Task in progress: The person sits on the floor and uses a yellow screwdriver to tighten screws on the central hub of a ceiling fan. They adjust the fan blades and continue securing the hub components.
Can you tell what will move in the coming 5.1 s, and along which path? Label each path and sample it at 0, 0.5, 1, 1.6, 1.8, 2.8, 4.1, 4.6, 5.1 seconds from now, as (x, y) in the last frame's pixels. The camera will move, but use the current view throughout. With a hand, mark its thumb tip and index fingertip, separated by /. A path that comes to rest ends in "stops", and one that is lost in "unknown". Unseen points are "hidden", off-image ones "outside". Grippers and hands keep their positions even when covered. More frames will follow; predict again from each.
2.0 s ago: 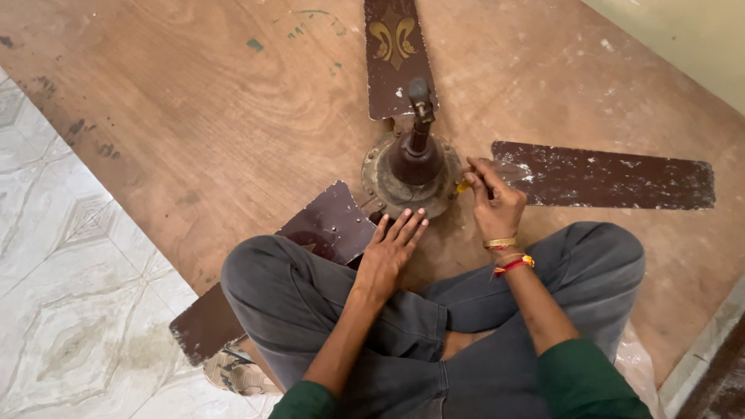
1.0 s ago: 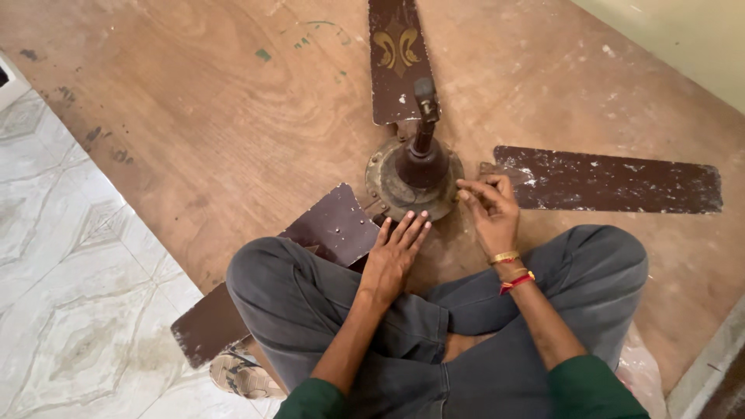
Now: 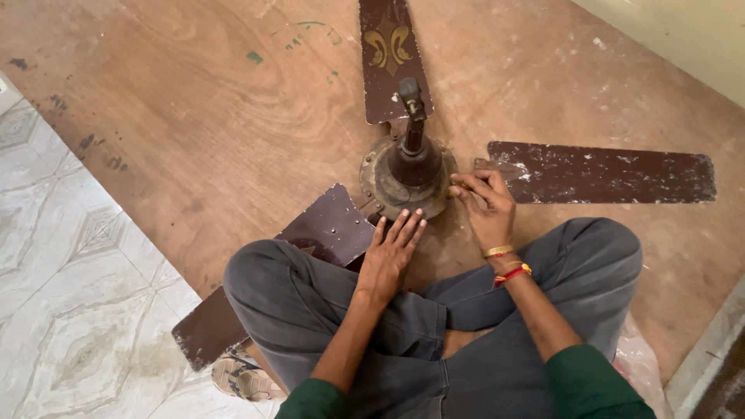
yellow screwdriver: (456, 190) (453, 188) (455, 186) (475, 172) (475, 175) (475, 171) (463, 175) (465, 172) (466, 166)
right hand: (454, 187)/(456, 170) (449, 178)/(452, 159) (456, 184)/(455, 169) (487, 166)/(490, 154) (487, 167)/(491, 153) (482, 163)/(490, 151) (461, 174)/(456, 161) (473, 172)/(473, 151) (461, 169)/(463, 152)

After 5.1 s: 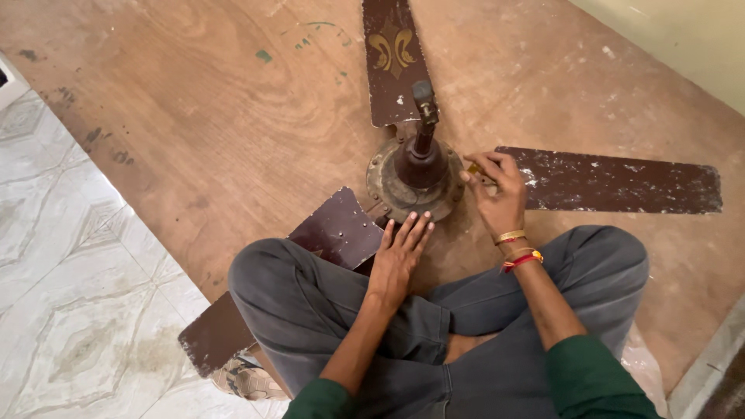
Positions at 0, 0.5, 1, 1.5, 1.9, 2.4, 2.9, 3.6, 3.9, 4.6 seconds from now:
yellow screwdriver: (474, 171) (473, 176) (468, 174) (504, 184) (479, 186) stops
right hand: (468, 175)/(471, 157) (472, 163)/(474, 152) (464, 167)/(466, 153) (507, 165)/(509, 142) (459, 187)/(471, 186) (463, 188)/(472, 183) (463, 186)/(475, 187) (463, 188)/(470, 180) (465, 188)/(470, 181) (459, 186)/(472, 184)

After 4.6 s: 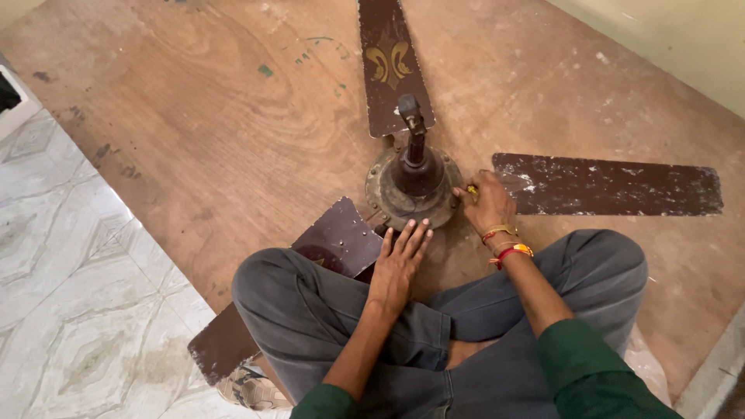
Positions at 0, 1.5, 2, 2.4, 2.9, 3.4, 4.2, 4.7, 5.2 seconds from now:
yellow screwdriver: (471, 191) (470, 210) stops
right hand: (456, 191)/(469, 188) (452, 207)/(466, 205) (450, 204)/(466, 204) (452, 205)/(467, 201) (453, 205)/(466, 203) (451, 205)/(466, 203) (454, 206)/(468, 198) (456, 207)/(460, 194) (462, 207)/(460, 199)

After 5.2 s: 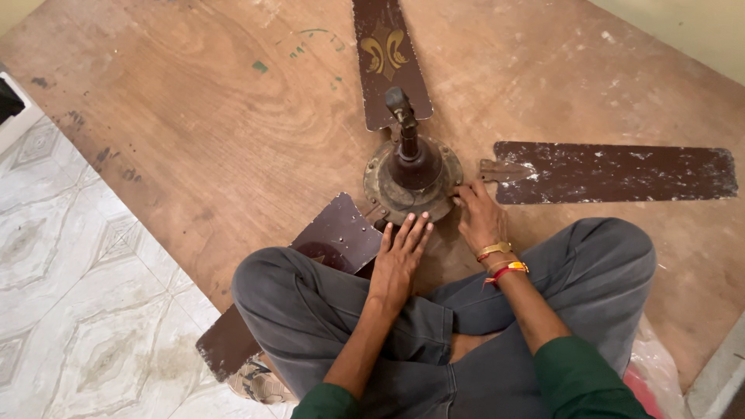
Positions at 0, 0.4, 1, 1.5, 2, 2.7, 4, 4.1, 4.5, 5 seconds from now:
yellow screwdriver: (465, 199) (468, 199) (466, 201) (493, 191) (504, 189) (470, 185) (488, 180) (500, 192) (508, 196) hidden
right hand: (458, 200)/(455, 192) (448, 200)/(464, 197) (448, 201)/(462, 188) (480, 182)/(484, 182) (487, 181)/(490, 180) (460, 187)/(461, 174) (475, 177)/(474, 170) (484, 192)/(483, 186) (496, 193)/(497, 183) (440, 211)/(446, 221)

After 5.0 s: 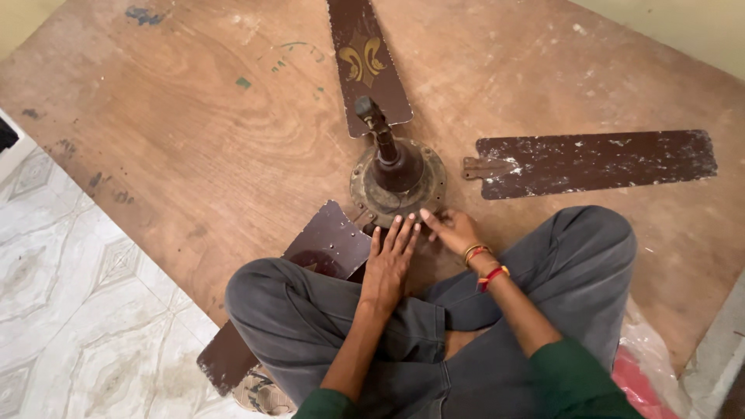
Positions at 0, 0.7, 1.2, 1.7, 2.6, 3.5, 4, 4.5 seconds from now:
yellow screwdriver: hidden hidden (426, 239) (424, 234) (428, 238) (422, 254) stops
brown fan blade with chipped paint: (594, 162) (594, 162) (594, 162) (594, 162) (594, 162) (585, 158) (602, 153) (578, 179)
left hand: (401, 267)/(414, 225) (369, 261)/(363, 219) (360, 245)/(364, 210) (370, 250)/(367, 215) (389, 245)/(353, 210) (396, 263)/(373, 213) (399, 262)/(374, 210) (423, 201)/(434, 196)
right hand: (425, 214)/(433, 223) (422, 218)/(410, 237) (428, 212)/(421, 232) (429, 206)/(423, 227) (422, 238)/(426, 227) (488, 180)/(467, 151) (483, 180)/(464, 164) (462, 207)/(445, 190)

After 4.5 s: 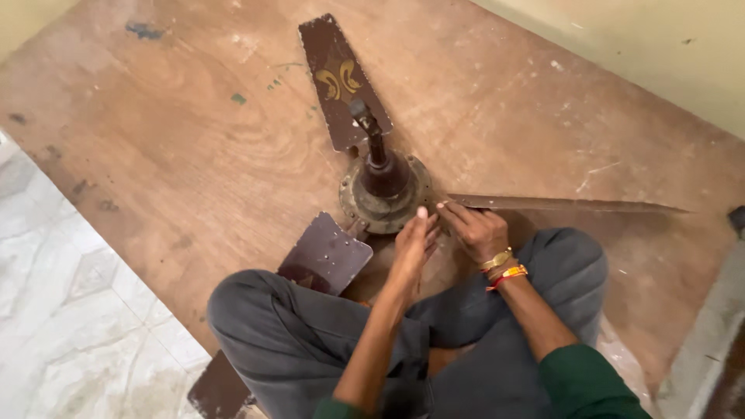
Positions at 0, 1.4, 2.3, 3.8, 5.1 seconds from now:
brown fan blade with chipped paint: (565, 204) (621, 132) (468, 169) (510, 195) (541, 190)
left hand: (419, 214)/(428, 211) (371, 256)/(373, 247) (397, 274)/(396, 268) (414, 260)/(412, 242) (405, 266)/(405, 259)
right hand: (455, 222)/(441, 205) (471, 208)/(476, 219) (445, 254)/(443, 246) (525, 217)/(500, 209) (519, 204)/(518, 198)

